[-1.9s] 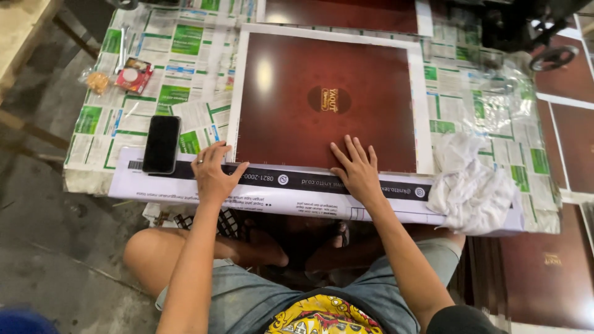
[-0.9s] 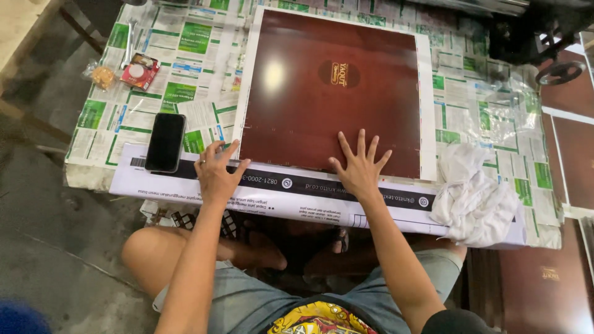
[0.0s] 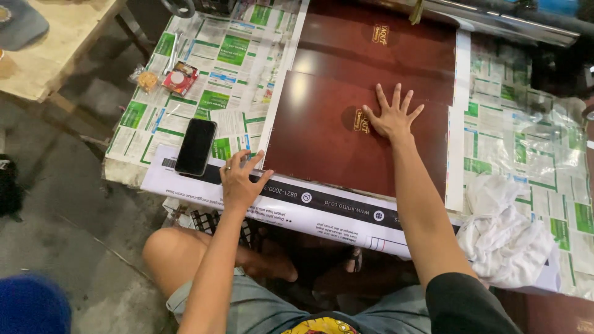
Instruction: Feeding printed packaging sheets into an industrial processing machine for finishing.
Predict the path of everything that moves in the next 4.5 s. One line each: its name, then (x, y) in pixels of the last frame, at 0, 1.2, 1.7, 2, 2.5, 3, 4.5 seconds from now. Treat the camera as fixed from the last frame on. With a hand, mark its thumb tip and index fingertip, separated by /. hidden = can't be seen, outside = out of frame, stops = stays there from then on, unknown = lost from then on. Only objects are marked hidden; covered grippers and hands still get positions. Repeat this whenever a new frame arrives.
maroon printed sheet: (379, 37) (415, 12) hidden hidden hidden hidden hidden
maroon printed sheet: (360, 122) (377, 114) (381, 78) (382, 60) (379, 34) (388, 41) hidden
maroon printed sheet: hidden hidden (351, 154) (351, 154) (351, 154) (369, 138) (380, 62)
right hand: (362, 108)/(380, 86) (354, 189)/(362, 166) (357, 148)/(373, 125) (359, 127)/(376, 104) (355, 105)/(374, 82) (358, 191)/(366, 165) (363, 130)/(380, 106)

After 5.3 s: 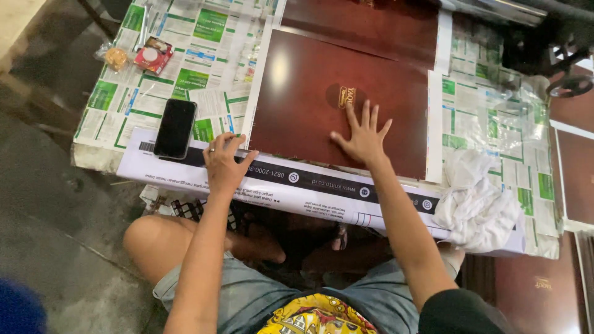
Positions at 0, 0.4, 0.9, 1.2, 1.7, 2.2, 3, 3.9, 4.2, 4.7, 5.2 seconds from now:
maroon printed sheet: (345, 98) (349, 103) (355, 92) (350, 82) (352, 38) (352, 17) (360, 6) hidden hidden hidden hidden
maroon printed sheet: hidden hidden hidden hidden (333, 107) (333, 107) (341, 115) (355, 71) (358, 45) (358, 24) (367, 3)
left hand: (256, 153)/(244, 138) (256, 152)/(240, 139) (251, 149)/(233, 137) (252, 151)/(239, 134) (252, 152)/(244, 136) (236, 148)/(242, 137) (237, 143)/(227, 126) (252, 154)/(242, 140) stops
right hand: (331, 135)/(349, 104) (348, 163)/(344, 143) (346, 165)/(349, 146) (338, 160)/(348, 137) (343, 117)/(355, 92) (343, 96)/(356, 71) (336, 175)/(339, 144) (340, 147)/(353, 121) (343, 120)/(357, 94) (346, 98)/(361, 73) (331, 140)/(347, 110)

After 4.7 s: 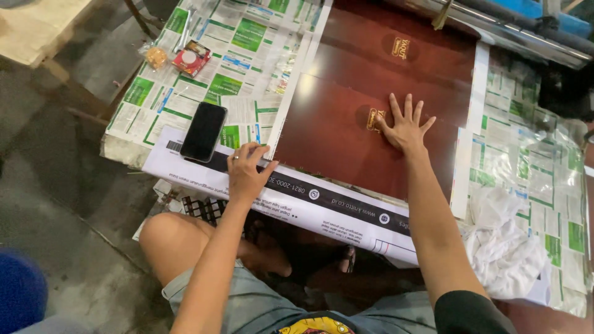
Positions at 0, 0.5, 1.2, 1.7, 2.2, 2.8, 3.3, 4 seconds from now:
maroon printed sheet: (400, 48) (412, 29) (412, 29) hidden hidden hidden hidden hidden
maroon printed sheet: (374, 122) (374, 122) (389, 114) (392, 90) (399, 57) (405, 35) (409, 40) hidden
maroon printed sheet: hidden hidden (361, 173) (361, 173) (361, 173) (361, 173) (382, 124) (384, 118)
left hand: (275, 164)/(267, 148) (279, 164)/(267, 145) (274, 155)/(262, 135) (275, 159)/(271, 145) (275, 160)/(271, 145) (280, 163)/(266, 141) stops
right hand: (375, 118)/(393, 96) (355, 158)/(375, 130) (369, 176)/(377, 157) (365, 166)/(381, 144) (371, 131)/(388, 108) (369, 120)/(390, 98) (371, 184)/(381, 158) (366, 189)/(380, 167)

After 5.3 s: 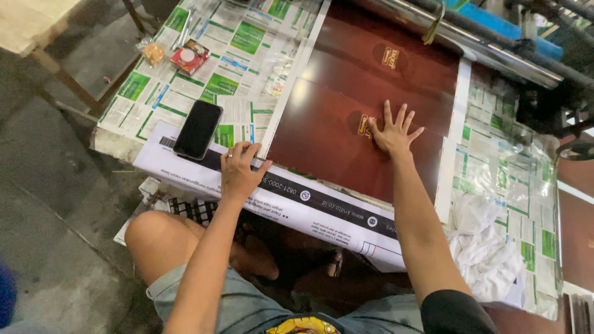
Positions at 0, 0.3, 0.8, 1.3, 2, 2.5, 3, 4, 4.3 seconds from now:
maroon printed sheet: (390, 58) (389, 53) (400, 45) (400, 45) hidden hidden hidden hidden hidden
maroon printed sheet: (364, 128) (364, 128) (364, 128) (366, 129) (372, 120) (381, 88) (388, 60) (404, 41) (404, 41)
maroon printed sheet: hidden hidden hidden hidden hidden (351, 161) (351, 161) (371, 131) (383, 127)
left hand: (269, 164)/(260, 146) (269, 163)/(259, 146) (268, 164)/(258, 146) (263, 159)/(254, 146) (267, 162)/(257, 148) (265, 165)/(261, 148) (265, 163)/(261, 146) (267, 158)/(254, 139) (263, 155)/(250, 135)
right hand: (368, 120)/(389, 101) (368, 117)/(389, 99) (347, 146)/(367, 122) (358, 192)/(362, 173) (348, 199)/(361, 176) (356, 160)/(372, 138) (364, 129)/(379, 109) (354, 189)/(360, 165) (374, 175)/(379, 160)

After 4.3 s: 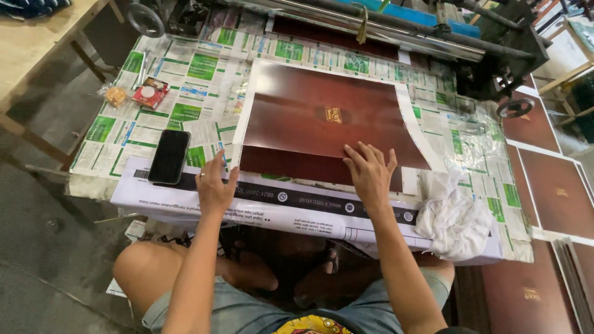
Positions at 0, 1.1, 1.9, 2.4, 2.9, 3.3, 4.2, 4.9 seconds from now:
maroon printed sheet: (332, 115) (330, 61) (332, 58) (332, 58) hidden hidden hidden hidden
maroon printed sheet: (311, 167) (311, 167) (311, 167) (328, 124) (331, 116) (332, 81) (344, 47) (344, 47)
maroon printed sheet: hidden hidden hidden (314, 162) (314, 162) (314, 162) (314, 162) (353, 119)
left hand: (237, 167)/(221, 151) (240, 174)/(233, 163) (240, 170)/(233, 158) (230, 165)/(220, 152) (239, 172)/(234, 161) (242, 177)/(235, 163) (239, 177)/(229, 162) (235, 169)/(223, 153)
right hand: (342, 163)/(343, 149) (326, 131)/(337, 109) (327, 181)/(333, 155) (348, 172)/(345, 158) (329, 190)/(338, 167) (329, 144)/(339, 123) (318, 139)/(333, 116) (341, 163)/(344, 147)

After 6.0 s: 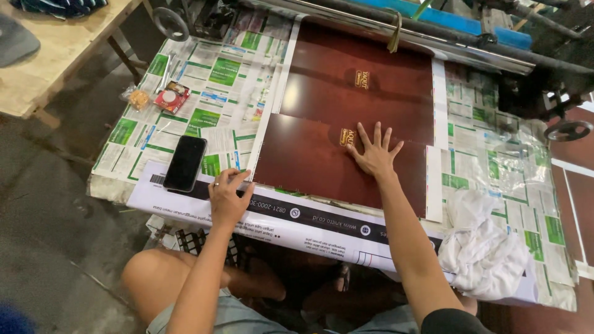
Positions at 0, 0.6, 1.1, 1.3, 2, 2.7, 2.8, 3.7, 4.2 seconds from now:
maroon printed sheet: (362, 80) (370, 61) (379, 54) (379, 54) hidden hidden hidden hidden hidden
maroon printed sheet: (343, 150) (343, 150) (355, 143) (359, 144) (357, 99) (365, 65) (367, 61) (375, 51) hidden
maroon printed sheet: hidden hidden hidden (342, 191) (342, 191) (342, 191) (342, 191) (363, 153) (359, 120)
left hand: (252, 185)/(249, 173) (255, 185)/(244, 167) (254, 178)/(245, 170) (244, 175)/(239, 161) (256, 181)/(251, 168) (257, 182)/(252, 168) (257, 183)/(251, 169) (241, 172)/(237, 156) (257, 181)/(249, 168)
right hand: (347, 147)/(360, 124) (346, 138)/(363, 116) (344, 202)/(348, 177) (353, 190)/(355, 172) (346, 172)/(360, 148) (350, 135)/(366, 112) (352, 130)/(366, 109) (351, 193)/(353, 172) (340, 193)/(354, 169)

